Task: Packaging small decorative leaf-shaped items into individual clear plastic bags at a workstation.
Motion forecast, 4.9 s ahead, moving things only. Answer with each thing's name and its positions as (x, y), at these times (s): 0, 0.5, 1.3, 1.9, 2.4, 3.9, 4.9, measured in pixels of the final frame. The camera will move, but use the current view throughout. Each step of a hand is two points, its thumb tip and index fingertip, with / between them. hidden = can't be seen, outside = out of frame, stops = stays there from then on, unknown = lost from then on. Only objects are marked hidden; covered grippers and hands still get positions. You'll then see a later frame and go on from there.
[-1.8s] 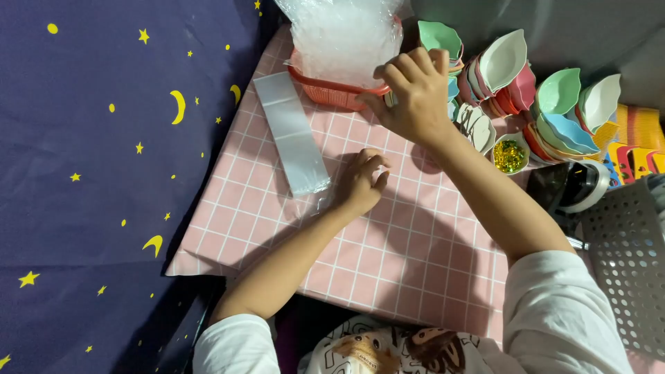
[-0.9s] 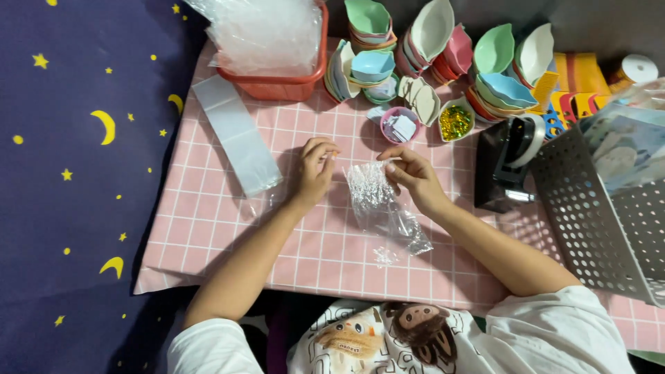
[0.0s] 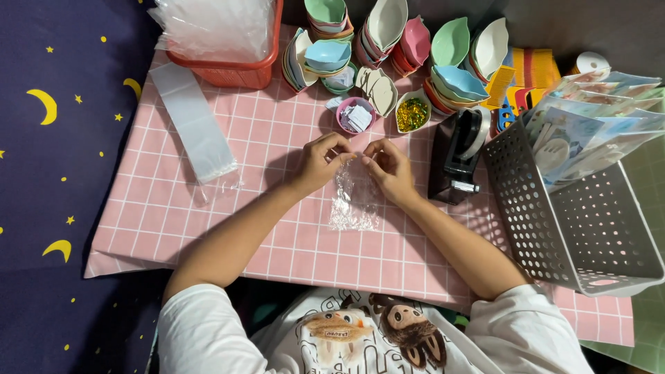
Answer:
clear plastic bag: (353, 192) (350, 196) (352, 195) (341, 194) (358, 204) (343, 196) (337, 197)
blue leaf-shaped dish: (327, 54) (327, 54) (329, 52) (364, 121) (394, 143) (375, 143) (353, 169)
left hand: (353, 152)/(351, 151) (347, 150)/(340, 163) (296, 63)/(309, 62) (346, 139)/(343, 140) (357, 163)/(359, 157) (357, 157)/(350, 143) (348, 164)/(352, 143)
right hand: (363, 157)/(364, 152) (366, 159)/(371, 170) (366, 156)/(375, 170) (366, 156)/(359, 165) (383, 147)/(378, 150) (376, 145)/(397, 113) (358, 156)/(356, 142)

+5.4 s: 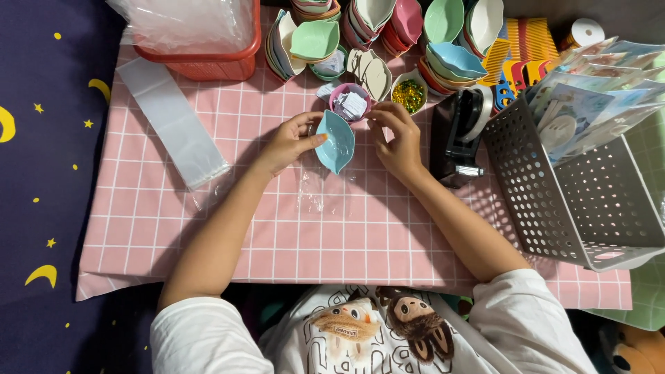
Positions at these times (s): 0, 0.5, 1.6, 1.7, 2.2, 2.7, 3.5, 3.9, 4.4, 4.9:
clear plastic bag: (327, 171) (329, 172) (330, 173) (329, 174) (326, 161) (325, 157) (328, 154) (329, 160) (327, 157) (344, 167)
blue leaf-shaped dish: (335, 141) (335, 141) (334, 143) (334, 144) (330, 136) (329, 141) (329, 140) (330, 161) (328, 161) (344, 172)
small white paper label: hidden hidden (333, 128) (334, 130) (332, 136) (329, 142) (328, 139) (327, 164) (326, 165) (343, 175)
left hand: (328, 139)/(326, 114) (328, 138)/(328, 115) (330, 139)/(329, 117) (330, 139)/(328, 117) (324, 124)/(323, 105) (323, 119)/(323, 102) (321, 122)/(329, 118) (325, 125)/(335, 120) (323, 125)/(332, 126) (338, 134)/(341, 135)
right hand: (370, 119)/(365, 115) (356, 99)/(362, 95) (344, 122)/(338, 124) (341, 126)/(335, 125) (341, 125)/(331, 109) (340, 127)/(334, 100) (342, 126)/(343, 104) (334, 131)/(332, 128) (346, 124)/(354, 118) (364, 139)/(351, 144)

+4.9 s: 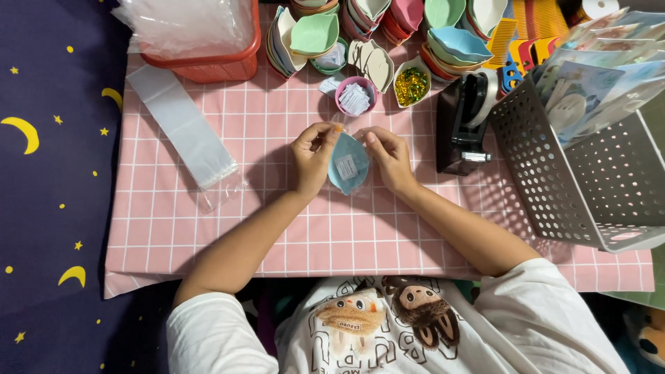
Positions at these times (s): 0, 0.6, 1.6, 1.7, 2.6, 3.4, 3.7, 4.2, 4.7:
clear plastic bag: (348, 159) (373, 161) (369, 173) (369, 174) (378, 177) (382, 169) (382, 166) (378, 171) (370, 172)
blue leaf-shaped dish: (348, 163) (378, 164) (371, 177) (370, 178) (379, 176) (382, 169) (382, 169) (379, 171) (372, 173)
small white paper label: (347, 166) (373, 167) (369, 179) (368, 180) hidden hidden hidden (373, 178) (366, 180)
left hand: (340, 126)/(343, 127) (386, 133)/(383, 130) (378, 139)/(379, 139) (376, 139)/(378, 140) (378, 139)/(380, 135) (375, 144)/(373, 138) (378, 141)/(374, 124) (387, 145)/(391, 148) (373, 144)/(384, 149)
right hand: (366, 130)/(354, 135) (395, 124)/(383, 141) (391, 140)/(377, 155) (380, 142)/(368, 151) (380, 142)/(366, 147) (367, 156)/(374, 157) (382, 142)/(373, 143) (392, 139)/(364, 120) (422, 86)/(411, 72)

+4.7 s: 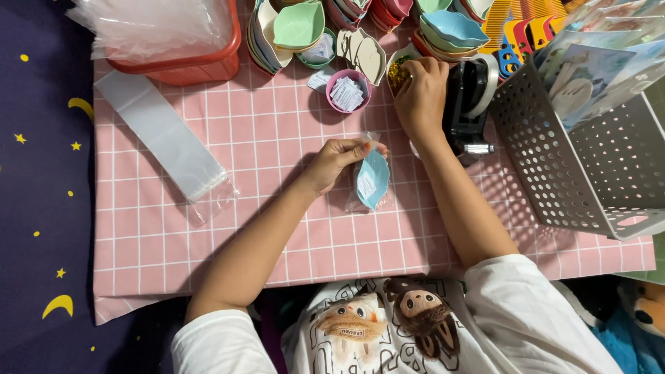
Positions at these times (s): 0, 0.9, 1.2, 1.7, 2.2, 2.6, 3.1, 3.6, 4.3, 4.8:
gold twist tie: hidden hidden hidden hidden hidden hidden hidden (410, 72) (378, 119) (370, 142)
left hand: (371, 147)/(383, 151) (365, 144)/(376, 142) (365, 142)/(377, 141) (365, 140)/(375, 138) (366, 143)/(379, 143) (367, 144)/(379, 143) (367, 144)/(379, 143) (366, 144)/(378, 143) (364, 139)/(376, 140) (367, 143)/(375, 148)
right hand: (418, 80)/(405, 65) (408, 73)/(404, 73) (412, 86)/(406, 85) (410, 88)/(403, 84) (406, 94)/(396, 72) (403, 82)/(398, 80) (410, 74)/(404, 74) (412, 70)/(409, 70) (373, 120)/(373, 118) (371, 146)/(371, 145)

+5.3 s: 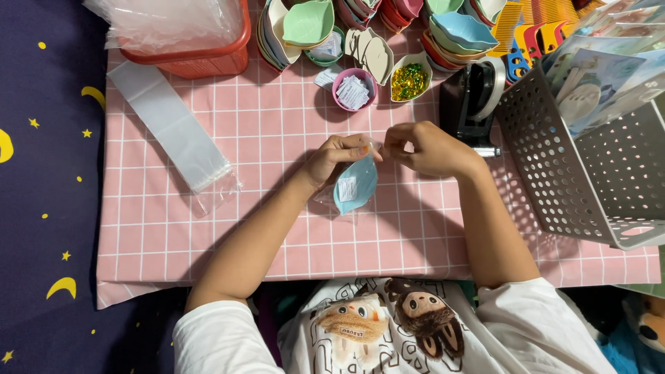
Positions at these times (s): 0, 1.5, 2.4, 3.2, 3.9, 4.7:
clear plastic bag: (352, 183) (364, 165) (360, 171) (361, 161) (362, 171) (366, 180)
blue leaf-shaped dish: (355, 185) (365, 167) (362, 174) (362, 162) (364, 173) (369, 182)
small white paper label: (348, 188) (359, 171) (354, 175) (356, 176) (358, 176) (362, 188)
gold twist tie: (378, 152) (367, 138) (367, 142) (369, 132) (363, 141) (364, 144)
left hand: (372, 145)/(380, 153) (364, 131)/(363, 131) (370, 135)/(367, 130) (366, 134)/(362, 134) (363, 138)/(363, 141) (361, 138)/(359, 141)
right hand: (392, 154)/(386, 153) (371, 135)/(368, 136) (365, 144)/(369, 127) (374, 134)/(374, 127) (370, 148)/(369, 147) (367, 150)/(367, 153)

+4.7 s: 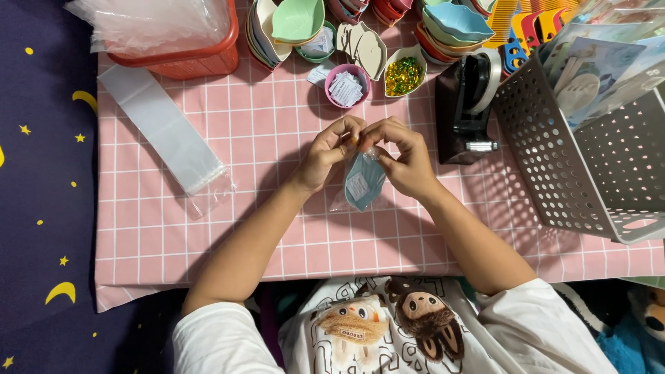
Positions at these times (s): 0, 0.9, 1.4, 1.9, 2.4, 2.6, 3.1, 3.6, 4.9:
clear plastic bag: (362, 178) (355, 172) (360, 169) (360, 174) (358, 164) (357, 162) (366, 165) stops
blue leaf-shaped dish: (365, 180) (357, 173) (362, 172) (362, 177) (358, 167) (358, 165) (369, 168) (367, 170) (362, 172)
small white paper label: (357, 186) (350, 180) (356, 177) (356, 182) (354, 172) (355, 170) (367, 176) (365, 177) (359, 180)
left hand: (356, 136)/(353, 139) (356, 126)/(364, 134) (371, 142)/(367, 136) (365, 143)/(365, 139) (356, 123)/(354, 124) (354, 123)/(353, 124) (354, 126)/(355, 127) (351, 121)/(346, 121) (367, 132)/(365, 128)
right hand: (362, 147)/(361, 151) (360, 133)/(360, 131) (366, 131)/(366, 136) (367, 128)/(366, 128) (357, 133)/(361, 122) (357, 132)/(361, 124) (364, 129)/(363, 126) (360, 130)/(361, 127) (369, 127)/(367, 128)

